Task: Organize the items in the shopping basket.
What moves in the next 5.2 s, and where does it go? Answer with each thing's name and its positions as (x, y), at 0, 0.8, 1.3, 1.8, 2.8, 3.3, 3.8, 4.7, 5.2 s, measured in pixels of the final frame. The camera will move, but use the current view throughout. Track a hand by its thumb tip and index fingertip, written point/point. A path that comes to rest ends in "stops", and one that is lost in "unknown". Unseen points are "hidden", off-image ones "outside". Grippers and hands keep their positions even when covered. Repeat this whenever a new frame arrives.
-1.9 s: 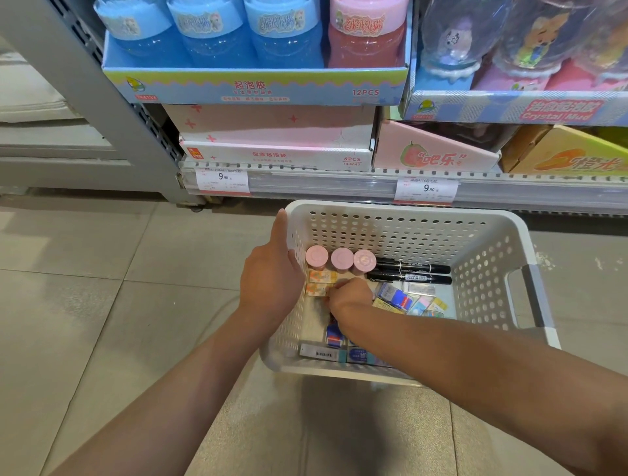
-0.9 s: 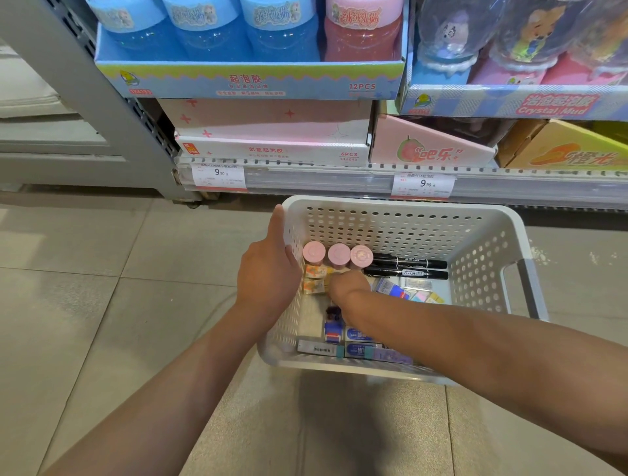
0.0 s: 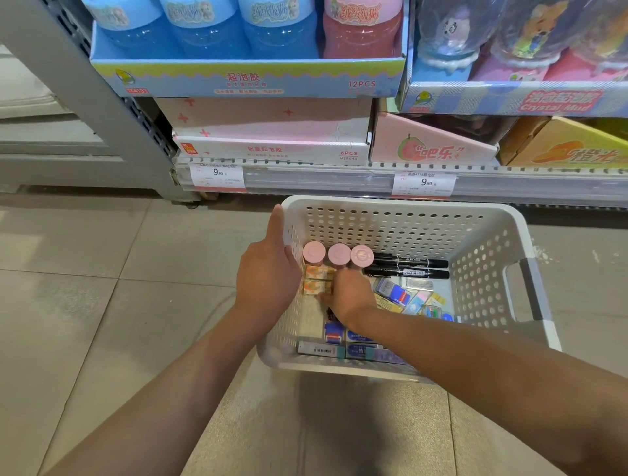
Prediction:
yellow-orange eraser: (389, 304) (389, 304) hidden hidden hidden (359, 304) (350, 302) (319, 273) (319, 272)
right hand: (325, 290)/(333, 296) (317, 293)/(330, 292) (385, 295)/(379, 297) (370, 301)/(372, 283) (377, 300)/(375, 290) (358, 296)/(358, 296) (352, 301)/(348, 293) (326, 272)/(336, 272) (342, 274)/(334, 274)

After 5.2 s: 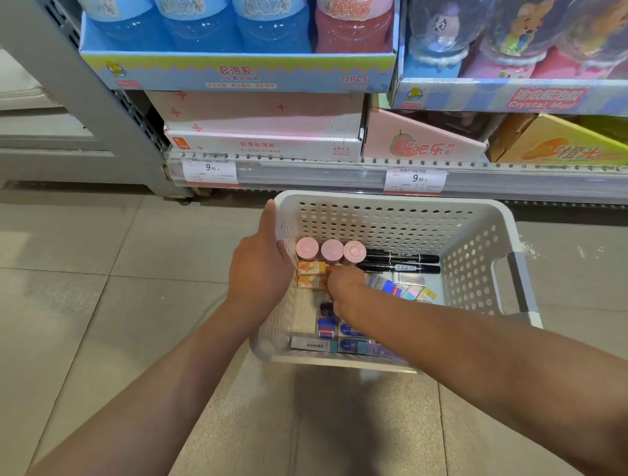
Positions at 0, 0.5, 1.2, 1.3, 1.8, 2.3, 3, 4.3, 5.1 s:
yellow-orange eraser: (427, 293) hidden hidden hidden (365, 297) (314, 283) (308, 280) stops
eraser with blue oval label: (350, 330) (350, 330) (350, 330) (350, 330) (350, 330) (350, 330) (350, 330) (346, 318) (324, 311)
right hand: (334, 270)/(327, 270) (413, 285)/(428, 289) (413, 295)/(426, 292) (412, 293)/(427, 294) (375, 291)/(371, 292) (327, 288)/(329, 283) (312, 281)/(324, 280) (347, 320)/(336, 312) (325, 309)/(323, 303)

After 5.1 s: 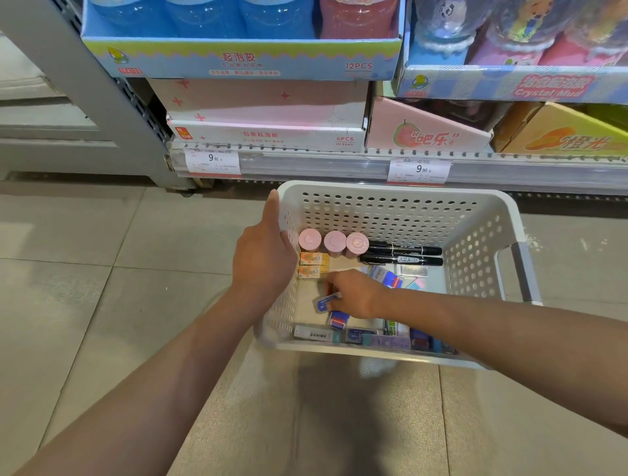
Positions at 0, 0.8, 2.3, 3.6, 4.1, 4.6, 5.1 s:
eraser with blue oval label: (327, 302) (312, 286) stops
right hand: (328, 300)/(327, 294) (327, 281)/(333, 281) (352, 285)/(343, 266) (326, 306)/(331, 288) (323, 306)/(329, 283) (327, 307)/(333, 292) (332, 295)/(335, 290)

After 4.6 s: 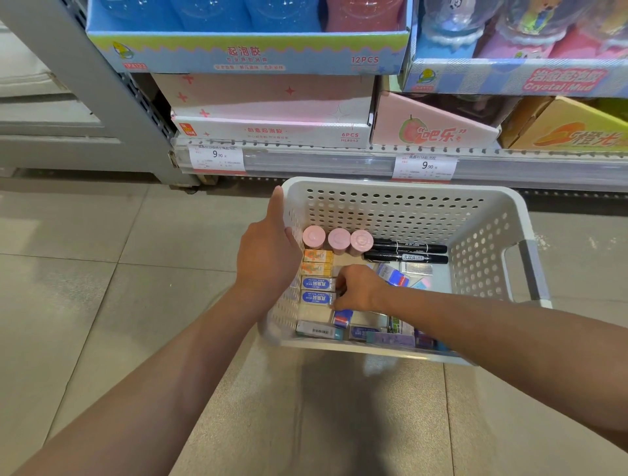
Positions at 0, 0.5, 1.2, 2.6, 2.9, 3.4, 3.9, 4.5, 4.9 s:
right hand: (331, 305)/(337, 290) (336, 292)/(339, 287) (358, 332)/(367, 324) (331, 285)/(333, 287) (327, 282)/(336, 281) (382, 280)/(375, 287) (415, 299)/(397, 304) (406, 316)/(398, 307) (378, 284)/(367, 291)

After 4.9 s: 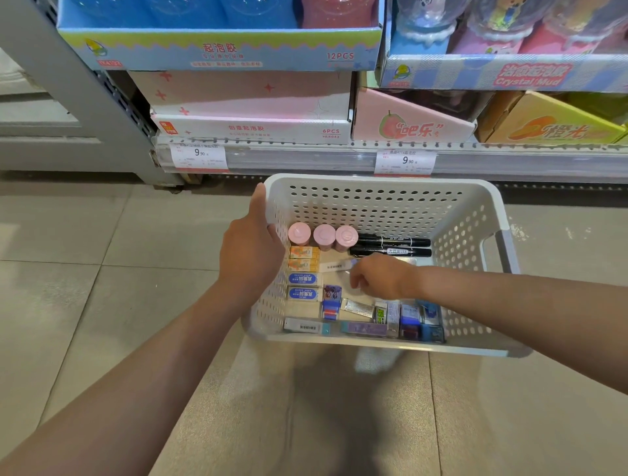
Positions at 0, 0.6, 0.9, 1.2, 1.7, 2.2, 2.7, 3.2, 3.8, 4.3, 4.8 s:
eraser with blue oval label: hidden hidden hidden hidden (339, 291) (315, 296) (302, 292) stops
long white and teal box: (306, 326) (306, 326) (306, 326) (306, 326) (306, 326) (306, 326) (306, 326) (306, 326) (306, 326) (304, 324) (349, 327)
right hand: (363, 278)/(353, 285) (432, 300)/(421, 295) (429, 292)/(418, 290) (425, 291)/(409, 287) (347, 298)/(340, 297) (318, 283)/(319, 281) (312, 291)/(322, 288) (309, 292)/(319, 291) (315, 282)/(322, 288) (330, 317)/(294, 322) (381, 295)/(354, 299)

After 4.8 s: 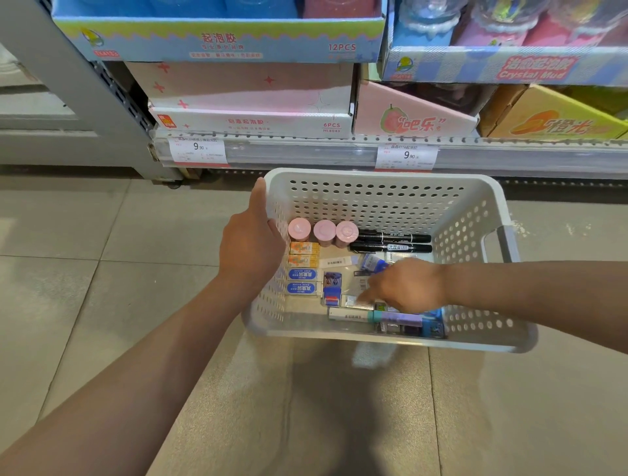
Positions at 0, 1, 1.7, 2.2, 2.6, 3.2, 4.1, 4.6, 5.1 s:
green, black and white eraser: (357, 302) (348, 288) (307, 306) (301, 302) (301, 302) (301, 302) (301, 302) hidden hidden
green, black and white eraser: (380, 310) (380, 310) hidden hidden hidden (381, 310) (353, 290) (305, 302) (301, 301)
right hand: (382, 291)/(355, 295) (349, 286)/(348, 282) (309, 307)/(314, 296) (313, 298)/(319, 288) (316, 293)/(319, 289) (390, 293)/(377, 298) (360, 274)/(361, 274) (325, 305)/(330, 304) (313, 300)/(319, 295)

